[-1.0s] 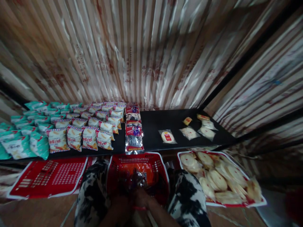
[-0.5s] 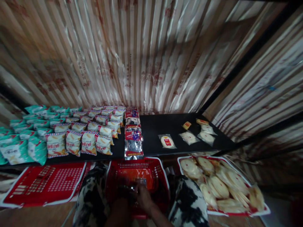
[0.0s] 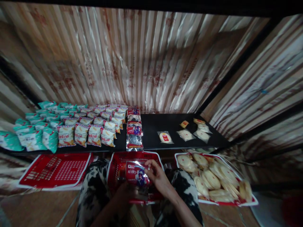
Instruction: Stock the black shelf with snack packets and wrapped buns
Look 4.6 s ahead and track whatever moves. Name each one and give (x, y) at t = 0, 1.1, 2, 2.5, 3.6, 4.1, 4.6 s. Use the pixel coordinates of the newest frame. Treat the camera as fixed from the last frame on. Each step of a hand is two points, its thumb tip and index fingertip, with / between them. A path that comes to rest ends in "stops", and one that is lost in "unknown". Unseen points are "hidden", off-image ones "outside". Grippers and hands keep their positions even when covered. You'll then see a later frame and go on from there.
red and silver foil snack packet: (138, 178) (147, 152) (135, 128) (134, 128) stops
left hand: (138, 191)/(137, 189) (143, 163)/(143, 164) (131, 140)/(129, 134) (130, 141)/(129, 135) (124, 143)/(125, 140) unknown
right hand: (144, 170)/(146, 167) (153, 147)/(156, 140) (141, 125)/(143, 119) (139, 127)/(138, 121) (144, 134)/(144, 128) (133, 184)/(130, 184) (138, 183)/(135, 184)

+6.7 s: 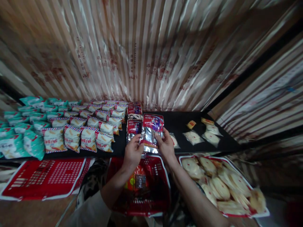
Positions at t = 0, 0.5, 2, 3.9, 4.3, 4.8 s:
red and silver foil snack packet: (152, 133) (136, 115) stops
red and silver foil snack packet: hidden hidden hidden hidden (139, 201) (147, 177)
left hand: (143, 144)/(141, 135) (132, 126)/(130, 117) (133, 121)/(133, 116) (132, 206)/(138, 209) (134, 196)/(135, 195) (146, 171)/(149, 165)
right hand: (156, 132)/(159, 126) (143, 114)/(143, 109) (140, 120)/(141, 115) (139, 198)/(135, 195) (145, 200)/(137, 200) (153, 191)/(146, 181)

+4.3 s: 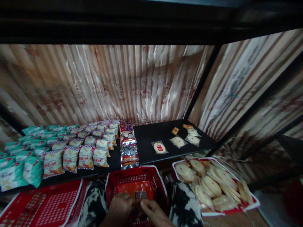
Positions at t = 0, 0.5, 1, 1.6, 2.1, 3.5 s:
red and silver foil snack packet: (126, 130) (126, 130) (126, 130) (126, 130) (133, 137) (134, 138)
red and silver foil snack packet: (136, 209) (137, 177) (138, 138) (131, 123) (126, 122) (124, 123)
left hand: (130, 206)/(132, 207) (135, 170)/(138, 166) (132, 150)/(128, 141) (131, 133)/(130, 127) (126, 127)/(127, 124) (127, 128)/(125, 124)
right hand: (139, 203)/(134, 209) (142, 187)/(137, 182) (142, 140)/(141, 141) (133, 123)/(134, 121) (130, 121)/(130, 121) (124, 121)/(125, 123)

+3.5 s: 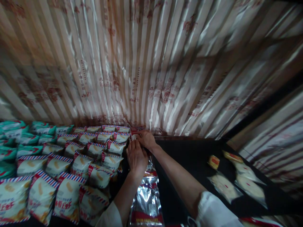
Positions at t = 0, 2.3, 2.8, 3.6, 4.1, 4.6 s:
red and silver foil snack packet: (149, 164) (142, 167) (142, 167) (142, 167) (142, 167) (136, 170)
red and silver foil snack packet: hidden outside outside outside outside (149, 144)
right hand: (137, 134)/(137, 136) outside outside outside outside (153, 141)/(152, 137)

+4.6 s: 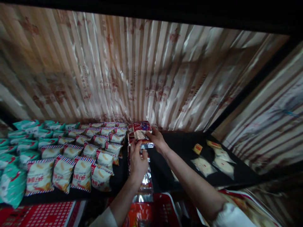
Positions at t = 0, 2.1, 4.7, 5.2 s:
red and silver foil snack packet: (133, 151) (143, 151) (137, 154) (137, 154)
red and silver foil snack packet: (143, 134) hidden (136, 136) (136, 136)
left hand: (142, 150)/(142, 141) (136, 146)/(136, 140) outside outside

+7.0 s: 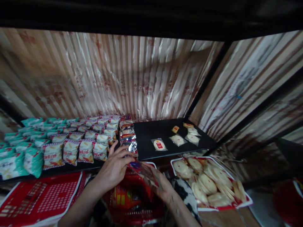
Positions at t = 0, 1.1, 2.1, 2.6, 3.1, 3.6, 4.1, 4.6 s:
red and silver foil snack packet: (143, 172) (133, 136) (127, 121) (126, 120) stops
left hand: (124, 163)/(137, 161) (125, 131)/(128, 120) (123, 133)/(126, 131) (123, 134)/(126, 130) (123, 132)/(125, 129) stops
right hand: (148, 167)/(144, 165) (137, 137)/(134, 135) (131, 122)/(132, 118) (128, 122)/(128, 119) (122, 121)/(122, 120) (121, 121)/(122, 122) (120, 121)/(121, 121) (124, 118)/(123, 119)

